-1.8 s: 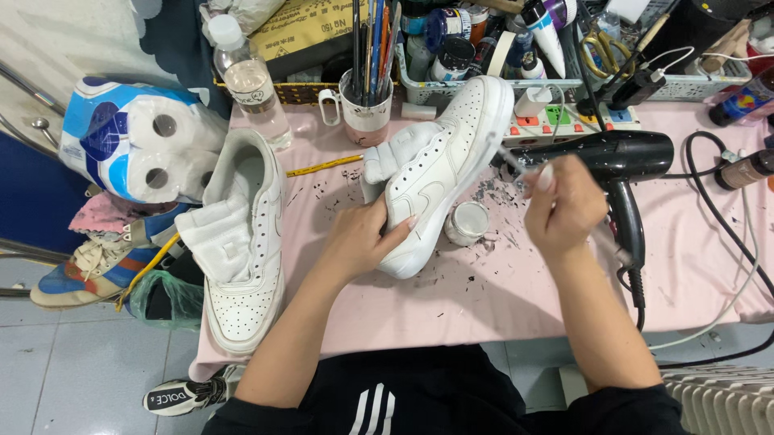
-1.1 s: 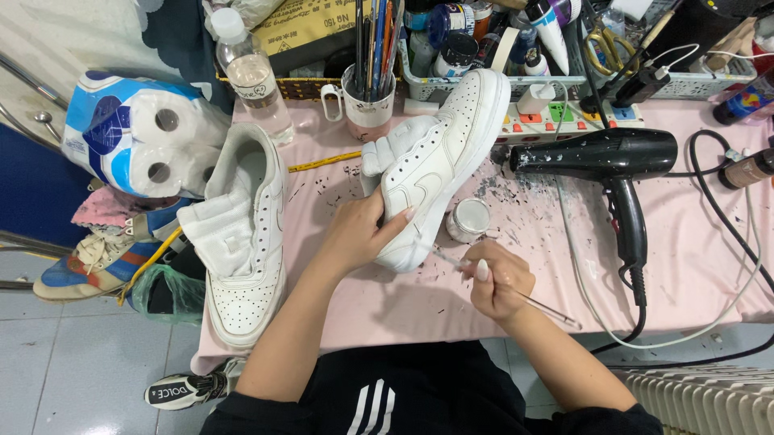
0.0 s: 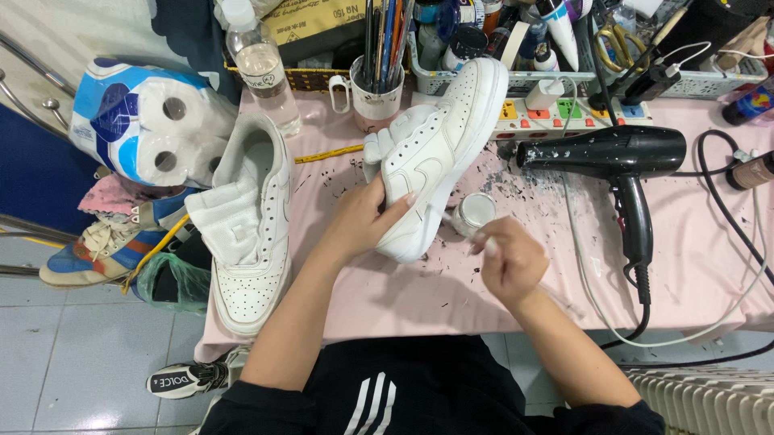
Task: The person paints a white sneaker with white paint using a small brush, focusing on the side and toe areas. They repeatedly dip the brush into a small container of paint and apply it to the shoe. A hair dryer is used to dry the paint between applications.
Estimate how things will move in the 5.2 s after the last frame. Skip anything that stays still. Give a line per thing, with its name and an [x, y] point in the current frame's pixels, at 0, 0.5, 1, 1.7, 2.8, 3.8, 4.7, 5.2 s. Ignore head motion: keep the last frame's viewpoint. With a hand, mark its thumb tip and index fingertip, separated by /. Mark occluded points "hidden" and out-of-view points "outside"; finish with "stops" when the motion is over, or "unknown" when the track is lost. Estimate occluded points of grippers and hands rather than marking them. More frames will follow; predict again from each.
white sneaker: [437, 157] [436, 157] [437, 155] [393, 175] [408, 185] [406, 169] [418, 158] [425, 163]
thin paintbrush: [508, 260] [522, 239] [488, 296] [599, 221] [576, 198] [599, 206] [599, 201] [605, 203]
small jar of white paint: [474, 214] [474, 214] [474, 214] [474, 214] [509, 212] [513, 192] stops
left hand: [410, 202]/[401, 174] [410, 199]/[403, 173] [405, 197]/[401, 172] [357, 230]/[334, 220] [375, 195]/[367, 174] [388, 161]/[377, 150] [376, 175]/[369, 164] [373, 174]/[369, 169]
right hand: [488, 236]/[482, 244] [506, 223]/[495, 236] [480, 279]/[475, 283] [590, 202]/[569, 215] [557, 184]/[554, 199] [586, 184]/[580, 197] [588, 180]/[570, 199] [600, 181]/[581, 197]

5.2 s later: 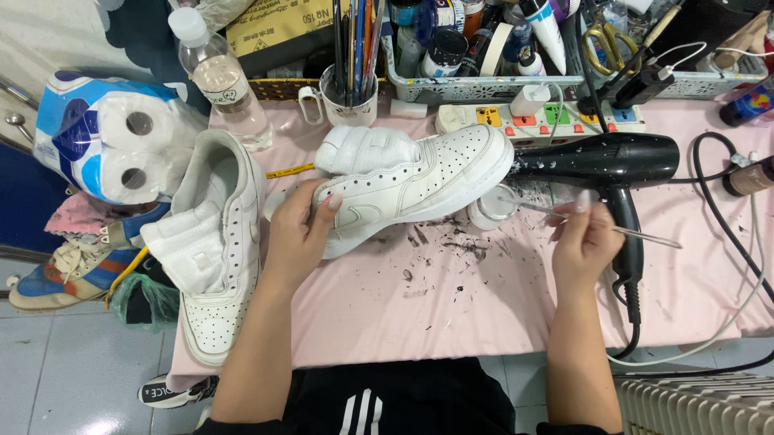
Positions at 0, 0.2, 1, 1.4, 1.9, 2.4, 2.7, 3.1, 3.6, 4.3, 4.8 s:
white sneaker: [394, 182] [392, 179] [389, 177] [388, 173] [392, 169] [394, 159] [389, 166] [391, 158] [373, 160] [373, 179] [427, 111]
thin paintbrush: [587, 221] [572, 224] [588, 222] [588, 217] [588, 214] [586, 213] [585, 214] [582, 212] [585, 210] [580, 207] [574, 211]
left hand: [338, 196]/[336, 189] [339, 198]/[336, 187] [331, 196]/[328, 184] [341, 199]/[334, 187] [350, 208]/[340, 196] [316, 198]/[326, 185] [323, 198]/[338, 188] [341, 185]/[352, 168] [325, 198]/[341, 182] [372, 226]/[337, 195] [409, 120]/[384, 96]
right hand: [581, 198]/[563, 214] [562, 202]/[547, 214] [581, 200]/[559, 217] [587, 195]/[561, 213] [584, 193]/[560, 214] [581, 192]/[557, 211] [580, 193]/[556, 212] [581, 191]/[557, 209] [580, 190]/[561, 207] [570, 189]/[556, 205] [556, 194]/[547, 205]

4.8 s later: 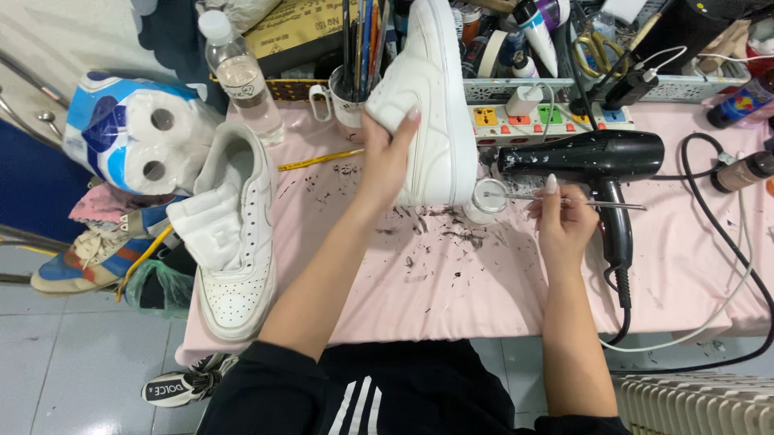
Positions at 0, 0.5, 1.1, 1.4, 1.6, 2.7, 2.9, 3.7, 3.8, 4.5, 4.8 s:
white sneaker: [429, 106] [434, 91] [426, 93] [427, 93] [427, 93] [428, 93] [426, 94] [427, 97] [428, 97] [435, 100] [434, 100]
thin paintbrush: [566, 201] [590, 208] [531, 237] [544, 243] [538, 222] [551, 184] [598, 228] [554, 223] [534, 226] [537, 211] [552, 234]
left hand: [413, 113]/[390, 93] [428, 100]/[400, 79] [421, 101]/[394, 86] [422, 101]/[393, 88] [422, 102]/[392, 90] [423, 104]/[395, 89] [424, 103]/[396, 87] [429, 106]/[396, 90] [429, 104]/[397, 90] [445, 119]/[406, 93] [446, 122]/[407, 94]
right hand: [549, 185]/[541, 196] [577, 187]/[566, 200] [515, 214]/[522, 218] [522, 202]/[524, 215] [519, 187]/[526, 201] [525, 163]/[529, 187] [595, 200]/[585, 217] [532, 177]/[536, 193] [511, 182]/[523, 204] [510, 173]/[517, 193] [529, 185]/[534, 209]

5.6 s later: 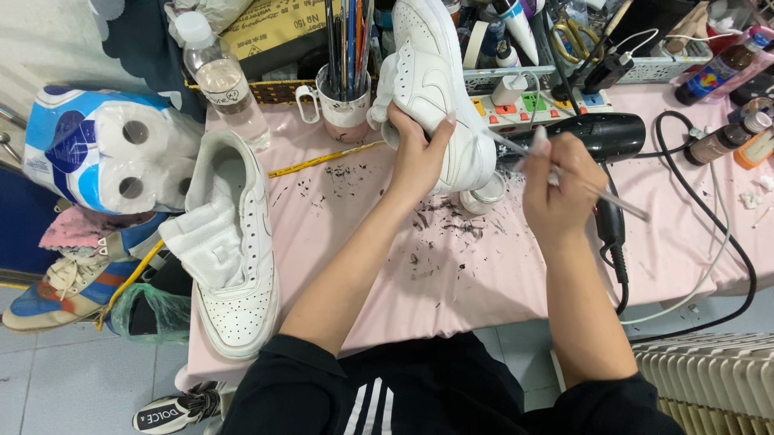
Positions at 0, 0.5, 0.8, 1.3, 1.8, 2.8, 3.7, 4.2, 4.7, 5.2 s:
thin paintbrush: [564, 174] [585, 190] [544, 134] [543, 119] [539, 114] [536, 256] [536, 247] [538, 248] [552, 241] [562, 242]
left hand: [451, 119]/[406, 91] [450, 119]/[406, 92] [451, 120]/[407, 92] [451, 118]/[408, 91] [451, 120]/[407, 92] [439, 107]/[397, 91] [433, 99]/[396, 90] [429, 96]/[393, 89] stops
right hand: [542, 136]/[542, 162] [550, 144]/[549, 168] [514, 108]/[520, 126] [512, 95]/[518, 118] [502, 94]/[510, 115] [533, 233]/[528, 233] [510, 206]/[516, 221] [511, 203]/[519, 219] [528, 198]/[526, 214] [547, 201]/[549, 212]

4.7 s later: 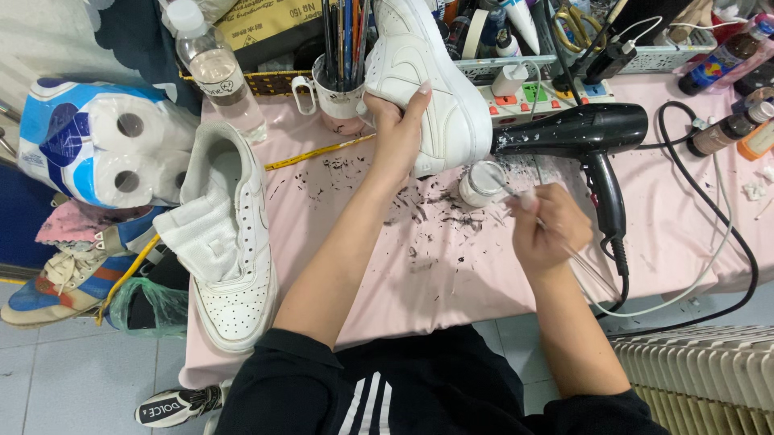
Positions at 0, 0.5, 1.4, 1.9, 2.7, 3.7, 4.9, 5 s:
thin paintbrush: [550, 232] [560, 233] [565, 177] [566, 182] [547, 237] [538, 236] [521, 242] [524, 242]
right hand: [526, 188]/[523, 204] [545, 190]/[546, 202] [548, 138]/[543, 160] [550, 145]/[545, 166] [536, 198]/[522, 211] [522, 199]/[521, 214] [508, 204]/[505, 219] [507, 201]/[504, 218]

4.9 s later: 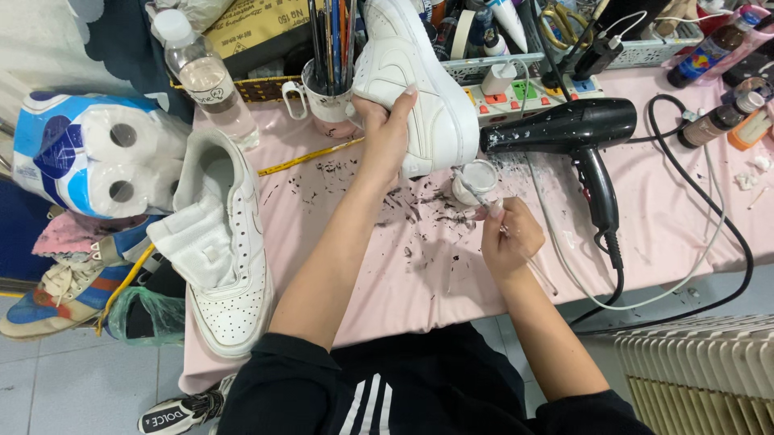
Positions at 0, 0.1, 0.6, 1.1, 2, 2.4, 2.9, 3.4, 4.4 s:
white sneaker: [414, 85] [414, 83] [415, 85] [416, 86] [415, 87] [418, 86] [397, 114] [409, 119] [406, 119]
thin paintbrush: [513, 239] [515, 239] [540, 230] [529, 229] [516, 237] [593, 216] [589, 162] [580, 144] [464, 262]
left hand: [409, 90]/[376, 81] [409, 92]/[375, 80] [414, 94]/[378, 82] [415, 95]/[379, 83] [415, 97]/[381, 86] [420, 96]/[383, 75] [387, 159]/[353, 104] [383, 175]/[355, 128] [380, 173]/[357, 128]
right hand: [498, 202]/[496, 217] [497, 199]/[496, 216] [525, 191]/[511, 199] [522, 203]/[520, 207] [509, 204]/[506, 215] [593, 194]/[589, 197] [600, 143]/[592, 162] [562, 136]/[559, 149] [441, 239]/[448, 247]

